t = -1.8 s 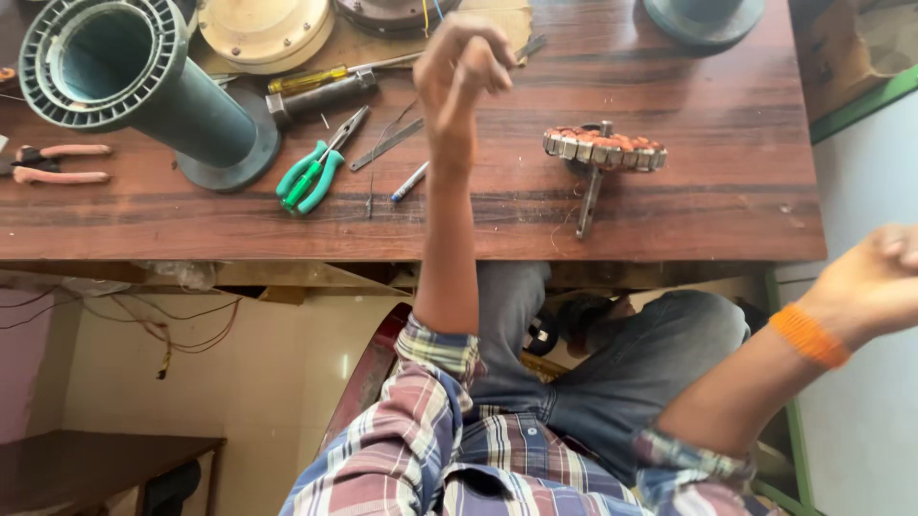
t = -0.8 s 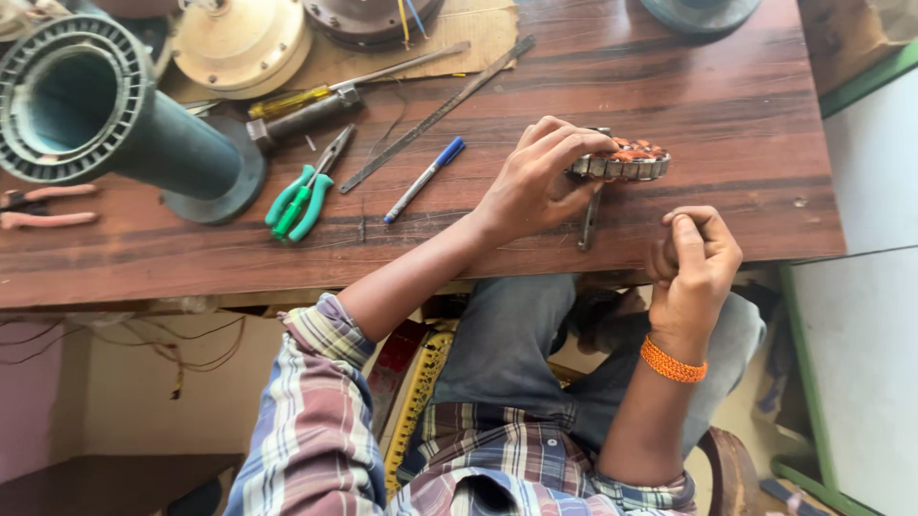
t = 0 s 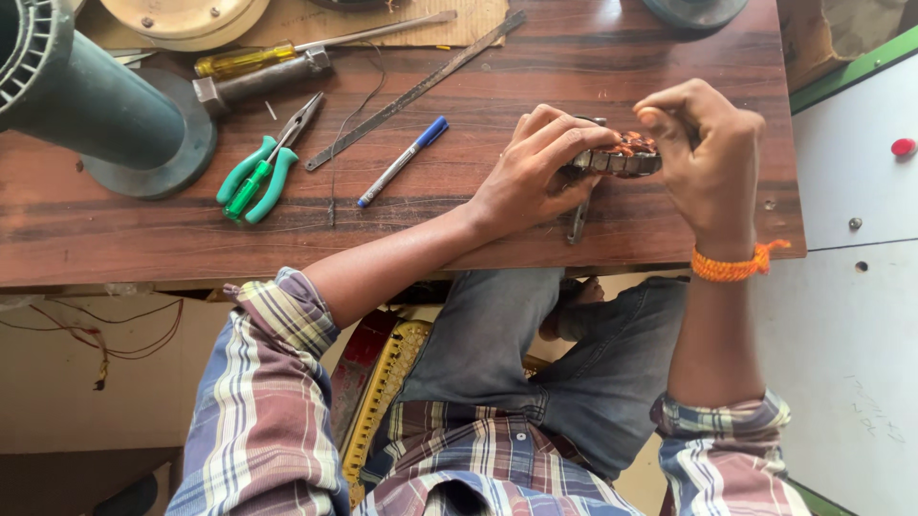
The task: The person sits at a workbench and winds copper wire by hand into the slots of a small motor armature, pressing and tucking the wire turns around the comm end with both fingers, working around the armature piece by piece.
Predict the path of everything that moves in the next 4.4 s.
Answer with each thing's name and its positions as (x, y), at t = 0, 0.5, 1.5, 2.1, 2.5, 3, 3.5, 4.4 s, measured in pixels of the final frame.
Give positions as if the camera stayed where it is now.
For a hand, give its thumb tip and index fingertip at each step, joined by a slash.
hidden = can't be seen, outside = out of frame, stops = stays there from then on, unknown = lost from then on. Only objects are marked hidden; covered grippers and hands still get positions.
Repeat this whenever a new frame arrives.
thin copper wire: (635, 118) (627, 130) (610, 155) (629, 189) (642, 210) (628, 138) hidden hidden
left hand: (595, 180)/(610, 135) (597, 204)/(607, 174) (606, 142)/(615, 138) (597, 162)/(604, 133) (605, 190)/(625, 141) (605, 193)/(623, 140) (638, 142)/(632, 97) (609, 196)/(630, 136)

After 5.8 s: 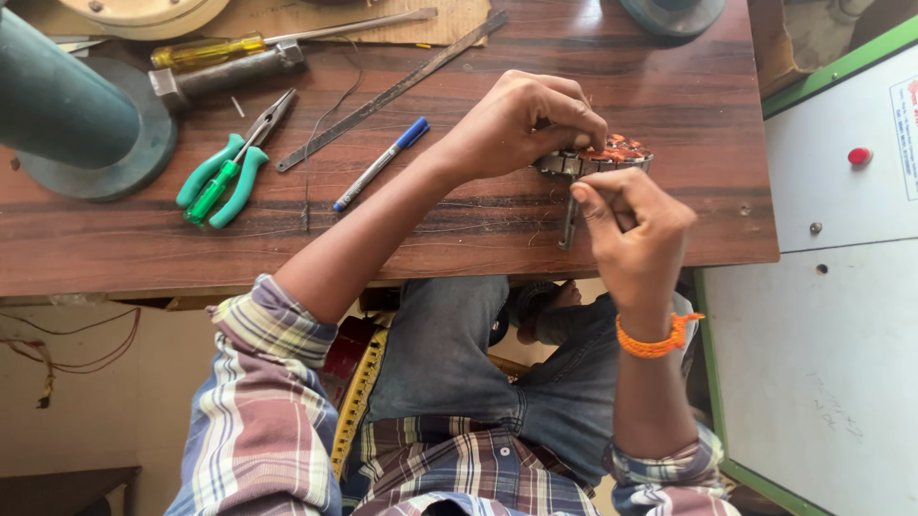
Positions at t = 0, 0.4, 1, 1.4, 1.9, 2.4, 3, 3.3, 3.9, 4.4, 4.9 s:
thin copper wire: hidden hidden (634, 151) (617, 133) (618, 135) (624, 142) (632, 151) (636, 156) hidden hidden hidden
left hand: (581, 142)/(601, 135) (591, 181)/(614, 132) (603, 188)/(612, 144) (622, 180)/(599, 147) (609, 131)/(613, 124) (588, 140)/(606, 131) (613, 195)/(620, 148) (608, 197)/(617, 149) (629, 142)/(620, 120) (591, 146)/(612, 139) (594, 144)/(615, 136)
right hand: (580, 186)/(590, 185) (594, 208)/(594, 208) (649, 149)/(663, 157) (632, 115)/(639, 117) (628, 116)/(640, 122) (584, 193)/(592, 201) (658, 198)/(668, 202) (638, 152)/(658, 159) (632, 109)/(651, 116) (601, 188)/(613, 193) (602, 199)/(612, 207)

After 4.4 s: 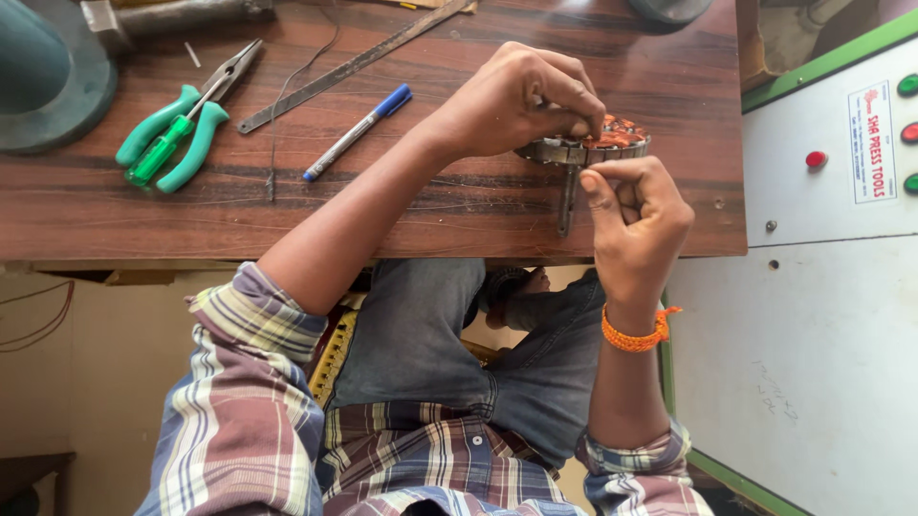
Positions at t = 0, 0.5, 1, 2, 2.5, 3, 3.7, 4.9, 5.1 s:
copper-wound motor armature with shaft: (587, 145) (588, 145) (605, 148) (600, 147) (592, 150) (597, 152) (593, 152) (595, 149) (602, 152)
left hand: (580, 126)/(602, 119) (583, 125)/(605, 117) (618, 182)/(631, 121) (629, 138)/(603, 106) (586, 136)/(601, 125) (603, 183)/(617, 121) (617, 179)/(615, 132) (603, 159)/(613, 125) (619, 183)/(624, 132)
right hand: (588, 170)/(600, 177) (587, 183)/(596, 192) (618, 191)/(622, 199) (630, 99)/(640, 101) (598, 169)/(612, 172) (621, 191)/(628, 197) (632, 115)/(644, 119) (617, 187)/(625, 195) (648, 181)/(658, 184)

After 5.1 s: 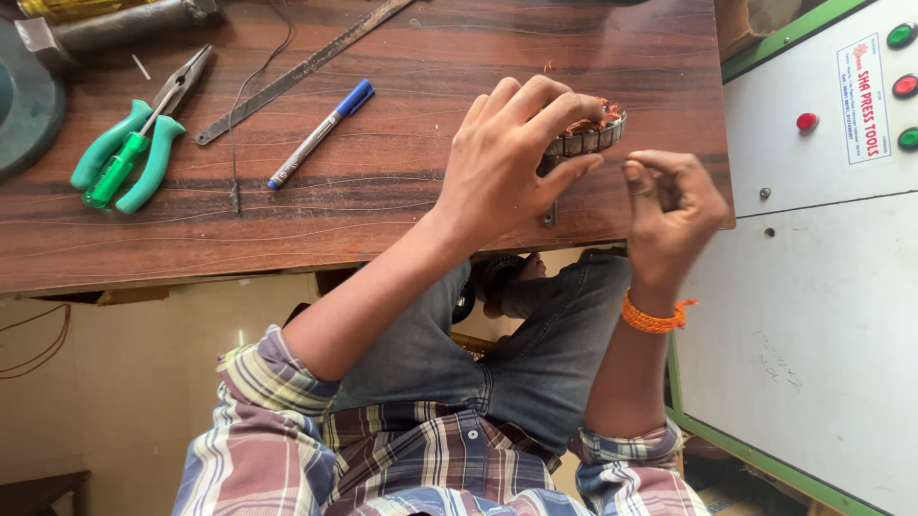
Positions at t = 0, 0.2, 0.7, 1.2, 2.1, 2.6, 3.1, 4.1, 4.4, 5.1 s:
thin copper wire: hidden (626, 145) (587, 102) (595, 112) hidden hidden (579, 105) (594, 133) (598, 139) hidden
left hand: (593, 162)/(592, 109) (596, 157)/(582, 111) (596, 155)/(580, 111) (583, 106)/(589, 95) (600, 169)/(595, 112) (594, 160)/(591, 117) (571, 124)/(572, 109) (590, 145)/(595, 106) (580, 176)/(591, 113) (594, 125)/(582, 96)
right hand: (625, 158)/(635, 160) (634, 140)/(650, 145) (602, 96)/(612, 97) (598, 98)/(618, 103) (631, 147)/(637, 158) (620, 117)/(630, 119) (593, 97)/(599, 93) (603, 119)/(620, 120) (601, 137)/(623, 138) (594, 91)/(612, 92)

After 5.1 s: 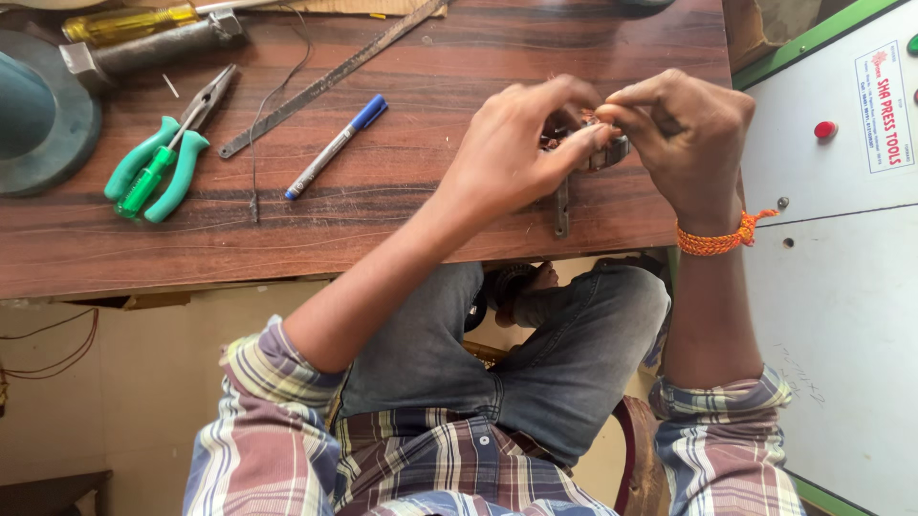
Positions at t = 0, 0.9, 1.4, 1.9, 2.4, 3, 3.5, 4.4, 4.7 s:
thin copper wire: hidden hidden (629, 173) (598, 139) hidden hidden hidden (598, 125) hidden
left hand: (603, 137)/(591, 108) (566, 142)/(576, 119) (597, 180)/(598, 130) (569, 179)/(584, 129) (591, 135)/(573, 108) (544, 128)/(573, 123) (587, 188)/(601, 127) (595, 175)/(588, 126) (610, 129)/(605, 101)
right hand: (603, 103)/(621, 104) (573, 186)/(573, 189) (643, 169)/(650, 163) (609, 133)/(619, 128) (591, 98)/(607, 95) (560, 178)/(567, 188) (600, 197)/(604, 200) (611, 113)/(618, 110) (610, 95)/(626, 92)

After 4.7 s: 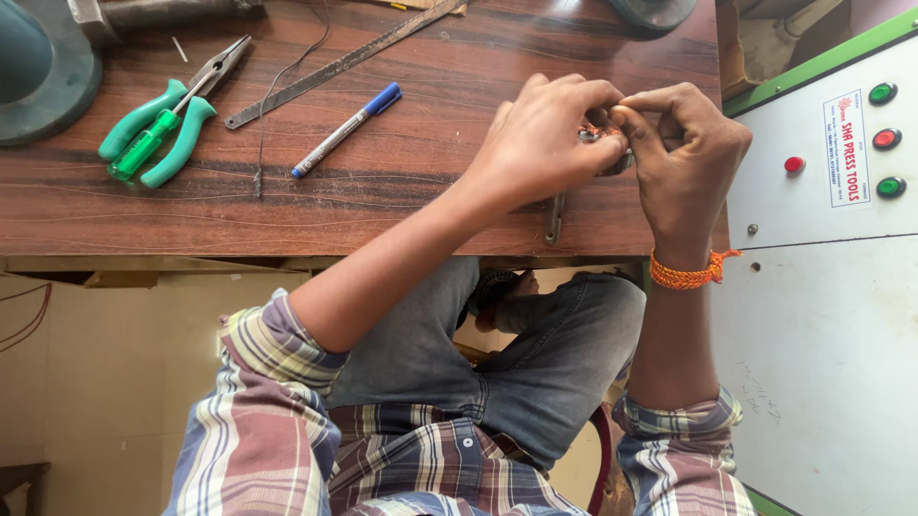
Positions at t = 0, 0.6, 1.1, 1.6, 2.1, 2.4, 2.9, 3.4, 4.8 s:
thin copper wire: hidden hidden hidden (609, 135) hidden hidden hidden (629, 189) hidden
left hand: (616, 137)/(612, 111) (572, 134)/(590, 126) (594, 185)/(612, 131) (592, 181)/(598, 132) (610, 135)/(608, 115) (582, 138)/(600, 126) (588, 146)/(594, 126) (598, 186)/(608, 135) (572, 142)/(588, 131)
right hand: (617, 105)/(633, 103) (576, 181)/(584, 191) (624, 197)/(630, 199) (625, 126)/(630, 127) (614, 110)/(632, 108) (596, 157)/(609, 163) (599, 191)/(605, 203) (637, 185)/(648, 184) (573, 184)/(582, 190)

